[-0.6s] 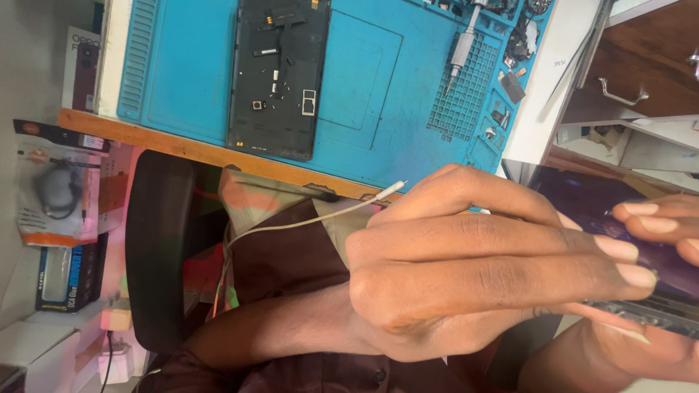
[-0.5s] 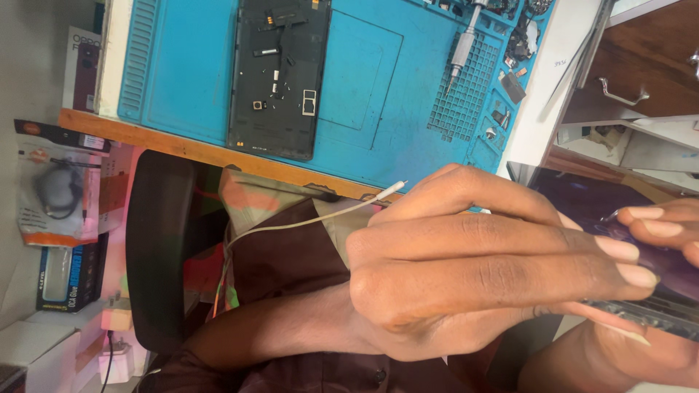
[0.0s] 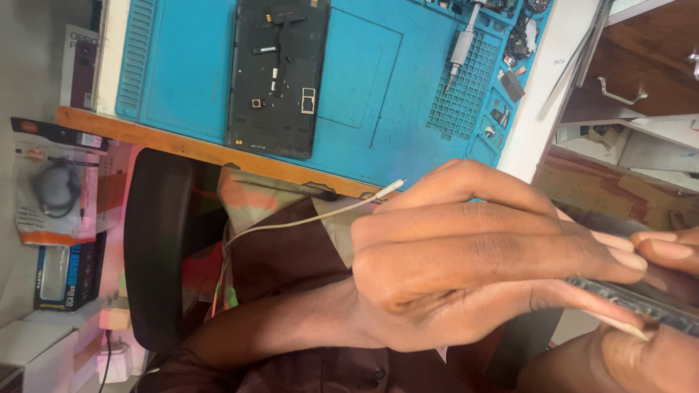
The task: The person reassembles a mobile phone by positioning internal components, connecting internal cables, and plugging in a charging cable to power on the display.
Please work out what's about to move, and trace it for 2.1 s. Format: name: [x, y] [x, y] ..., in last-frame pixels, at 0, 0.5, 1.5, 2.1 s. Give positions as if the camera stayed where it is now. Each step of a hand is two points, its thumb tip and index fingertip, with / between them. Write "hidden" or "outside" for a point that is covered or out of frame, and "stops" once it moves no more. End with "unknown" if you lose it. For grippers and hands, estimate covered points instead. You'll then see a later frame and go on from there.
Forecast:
opened smartphone with dark display: [639, 282] [608, 178] [510, 191] [499, 127]
left hand: [578, 293]/[598, 266] [412, 167]/[392, 147] [454, 223]/[473, 153] [444, 140]/[457, 115]
right hand: [681, 238]/[676, 231] [656, 189]/[649, 185] [510, 203]/[514, 177] [568, 179]/[616, 139]

